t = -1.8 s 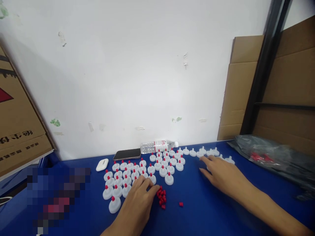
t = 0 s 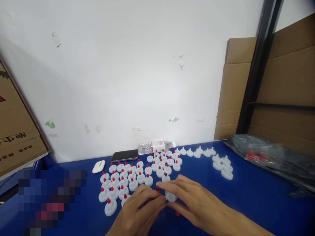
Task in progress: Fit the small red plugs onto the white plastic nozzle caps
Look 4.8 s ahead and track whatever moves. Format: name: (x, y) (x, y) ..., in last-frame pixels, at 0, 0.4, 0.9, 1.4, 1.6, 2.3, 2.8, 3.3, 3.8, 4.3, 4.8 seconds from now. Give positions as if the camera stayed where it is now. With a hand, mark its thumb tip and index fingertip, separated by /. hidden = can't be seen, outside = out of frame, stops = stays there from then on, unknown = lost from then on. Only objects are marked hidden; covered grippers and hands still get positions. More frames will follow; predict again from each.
white nozzle cap: (171, 195) (172, 202) (173, 203) (169, 207) (168, 209) (147, 187) hidden hidden hidden hidden (141, 190)
white nozzle cap: hidden hidden hidden hidden hidden hidden hidden hidden (192, 173) (173, 194) (172, 199)
small red plug: hidden hidden hidden hidden hidden (147, 179) hidden hidden hidden hidden (140, 188)
left hand: (159, 204)/(168, 200) (156, 200)/(168, 198) (159, 200)/(165, 197) (160, 208)/(167, 211) (162, 210)/(165, 217) (139, 186)/(148, 188) (144, 194)/(154, 189) (145, 191)/(155, 188) (148, 189)/(152, 192) (157, 199)/(164, 202) (160, 201)/(167, 205)
right hand: (172, 205)/(158, 187) (171, 211)/(160, 194) (172, 217)/(163, 195) (173, 224)/(162, 212) (176, 224)/(163, 218) (189, 162)/(183, 157) (198, 161)/(204, 157) (197, 169)/(195, 162) (195, 173)/(184, 163) (173, 204)/(163, 183) (171, 213)/(165, 194)

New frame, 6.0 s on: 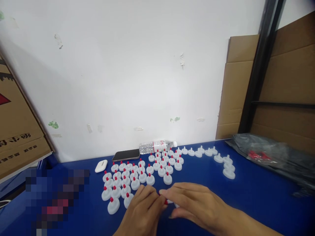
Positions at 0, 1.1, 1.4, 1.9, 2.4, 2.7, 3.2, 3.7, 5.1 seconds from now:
white nozzle cap: (173, 203) (151, 192) (151, 200) hidden hidden hidden hidden (146, 204) (146, 204)
white nozzle cap: hidden hidden hidden hidden (200, 153) (196, 156) (192, 158) (172, 189) (173, 178)
small red plug: (166, 202) hidden hidden hidden hidden hidden hidden hidden (144, 197)
left hand: (161, 201)/(166, 210) (146, 188)/(142, 203) (149, 189)/(145, 203) (151, 193)/(159, 194) (154, 198)/(160, 200) (154, 198)/(159, 200) (156, 194)/(160, 197) (156, 190)/(165, 186) (149, 183)/(155, 183)
right hand: (175, 213)/(162, 193) (201, 147)/(199, 147) (208, 151)/(208, 150) (215, 158)/(209, 154) (200, 155)/(199, 150) (195, 157)/(196, 155) (190, 159)/(190, 156) (173, 199)/(166, 183) (178, 186)/(167, 180)

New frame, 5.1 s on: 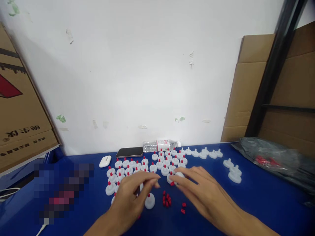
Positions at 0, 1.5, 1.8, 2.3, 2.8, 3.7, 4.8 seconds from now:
white nozzle cap: hidden hidden hidden (206, 165) (192, 166) (181, 199) (183, 200)
white nozzle cap: hidden (220, 160) (195, 160) stops
small red plug: (172, 184) (185, 173) stops
left hand: (154, 181)/(161, 181) (150, 205)/(156, 211) (155, 203)/(161, 209) (154, 202)/(160, 208) (154, 197)/(161, 202) (161, 201)/(174, 195) (167, 209)/(179, 203)
right hand: (183, 186)/(172, 179) (212, 167)/(214, 164) (204, 169)/(196, 159) (208, 165)/(200, 160) (192, 171)/(183, 164) (177, 203)/(167, 187) (180, 205)/(167, 188)

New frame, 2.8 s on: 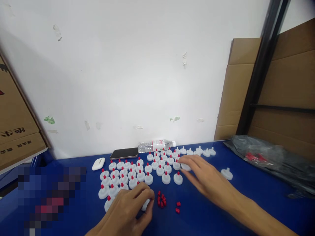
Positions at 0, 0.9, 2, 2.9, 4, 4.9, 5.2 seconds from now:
white nozzle cap: (186, 166) (175, 198) (178, 199) (178, 203) hidden hidden (181, 206)
small red plug: hidden (164, 202) hidden (174, 215) hidden hidden (183, 218)
left hand: (148, 199)/(155, 203) (155, 203)/(168, 196) (161, 210)/(172, 203) (166, 217)/(166, 203) (171, 235)/(178, 209) outside/(176, 206) (169, 225)/(171, 193)
right hand: (186, 170)/(178, 163) (171, 203)/(161, 188) (174, 205)/(161, 188) (175, 211)/(160, 188) outside outside (180, 222)/(181, 220)

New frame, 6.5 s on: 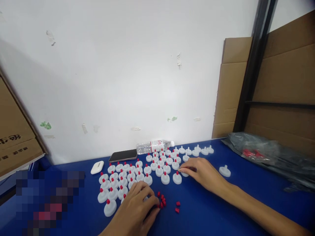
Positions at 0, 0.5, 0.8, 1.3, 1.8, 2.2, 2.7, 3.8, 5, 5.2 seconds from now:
white nozzle cap: (186, 157) (186, 157) (184, 155) (168, 197) (167, 196) (167, 199) (164, 202) (174, 190) stops
white nozzle cap: (225, 171) (225, 171) (225, 171) (225, 171) (225, 171) (225, 171) (225, 171) (225, 171) (182, 168) (172, 186)
small red plug: hidden (151, 202) (154, 199) (158, 194) (157, 193) (160, 197) hidden hidden (173, 184) (173, 184)
left hand: (154, 205)/(160, 209) (150, 200)/(156, 207) (149, 194)/(150, 200) (155, 193)/(156, 195) (154, 194)/(156, 195) (156, 196)/(160, 198) (149, 198)/(160, 202) (148, 201)/(152, 202) (148, 195)/(160, 197) (150, 194)/(161, 194)
right hand: (179, 169)/(180, 172) (183, 164)/(181, 158) (181, 165)/(181, 154) (168, 208)/(163, 206) (169, 207)/(164, 208) (168, 210)/(165, 211) (170, 210)/(166, 219) (176, 192)/(168, 192) (182, 172)/(173, 158) (176, 192)/(164, 181)

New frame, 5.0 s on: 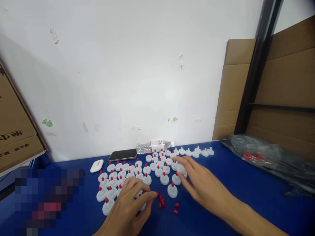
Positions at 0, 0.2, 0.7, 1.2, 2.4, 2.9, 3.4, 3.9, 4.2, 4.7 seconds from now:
white nozzle cap: (182, 169) (172, 187) (169, 200) (169, 201) (181, 175) (191, 159) (185, 165) stops
white nozzle cap: hidden hidden (197, 153) (197, 153) (197, 153) (197, 153) (197, 152) (197, 152) (175, 183) (169, 202)
small red plug: (157, 194) (158, 194) hidden hidden (174, 176) (189, 156) (186, 160) stops
left hand: (147, 195)/(159, 198) (149, 194)/(160, 194) (159, 206)/(168, 206) (155, 200)/(161, 200) (157, 206)/(167, 209) (153, 206)/(159, 210) (152, 203)/(158, 206) (156, 205)/(155, 208) (157, 201)/(157, 203) (153, 201)/(160, 194)
right hand: (181, 173)/(173, 159) (175, 193)/(163, 182) (172, 206)/(157, 193) (171, 212)/(161, 194) (183, 183)/(174, 176) (188, 157)/(188, 158) (195, 151)/(191, 150) (193, 151)/(188, 147) (179, 190)/(167, 182) (171, 208)/(159, 199)

